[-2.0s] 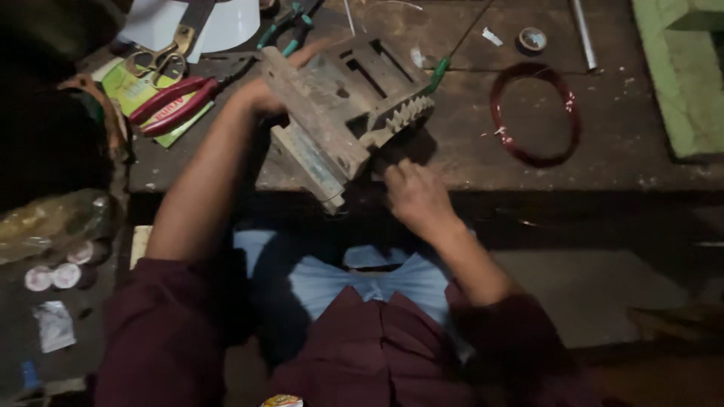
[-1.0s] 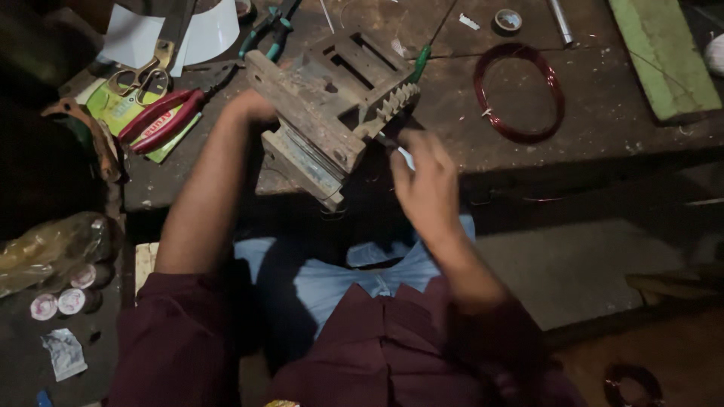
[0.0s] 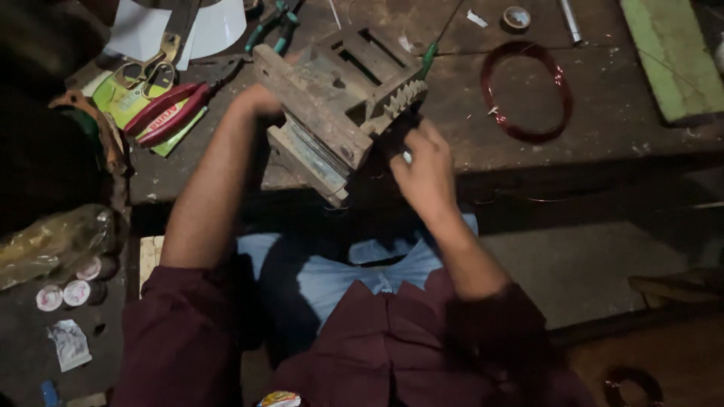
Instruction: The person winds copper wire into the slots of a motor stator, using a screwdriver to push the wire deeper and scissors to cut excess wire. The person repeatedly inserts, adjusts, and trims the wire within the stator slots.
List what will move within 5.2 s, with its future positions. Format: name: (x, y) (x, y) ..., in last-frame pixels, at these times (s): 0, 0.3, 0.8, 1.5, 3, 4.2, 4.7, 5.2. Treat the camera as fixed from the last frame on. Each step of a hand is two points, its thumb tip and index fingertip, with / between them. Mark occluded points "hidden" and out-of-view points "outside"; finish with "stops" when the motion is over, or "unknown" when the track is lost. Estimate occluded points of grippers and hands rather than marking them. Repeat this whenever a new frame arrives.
grey finned motor stator housing: (342, 110) (340, 110) (337, 94) (327, 98) (325, 100) (331, 95) (329, 93) (328, 89)
left hand: (320, 95)/(323, 61) (320, 94)/(312, 33) (313, 73)/(295, 36) (301, 110)/(299, 49) (307, 89)/(296, 22) (312, 68)/(291, 35) (308, 84)/(299, 31) (306, 86)/(287, 32)
right hand: (395, 153)/(402, 142) (396, 151)/(401, 143) (402, 149)/(397, 115) (391, 148)/(385, 133) (374, 167)/(382, 128) (387, 116)/(393, 109) (374, 162)/(386, 129) (403, 139)/(406, 116)

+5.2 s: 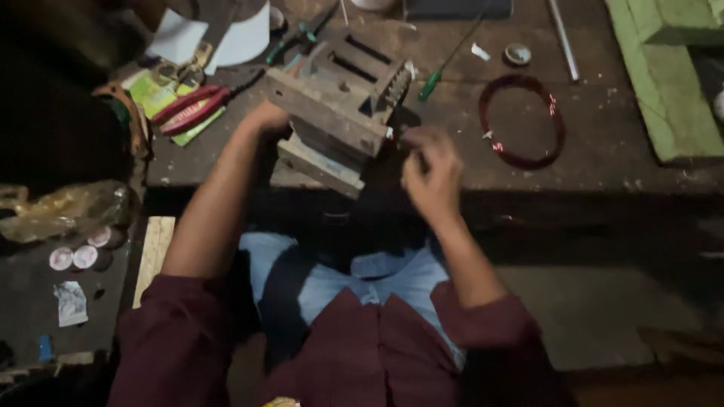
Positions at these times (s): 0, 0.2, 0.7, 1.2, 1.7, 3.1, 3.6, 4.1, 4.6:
grey finned motor stator housing: (339, 105) (337, 107) (337, 110) (332, 109) (330, 107) (333, 103) (325, 107) (322, 101) (330, 81)
left hand: (319, 100)/(308, 52) (325, 98)/(310, 46) (318, 77)/(307, 58) (313, 107)/(316, 55) (314, 98)/(310, 74) unknown
right hand: (401, 154)/(405, 133) (400, 147)/(403, 135) (395, 133)/(388, 118) (372, 172)/(382, 147) (396, 157)/(399, 137) (410, 115)/(406, 73) (372, 98)/(355, 78) (338, 95)/(317, 76) (366, 96)/(357, 85)

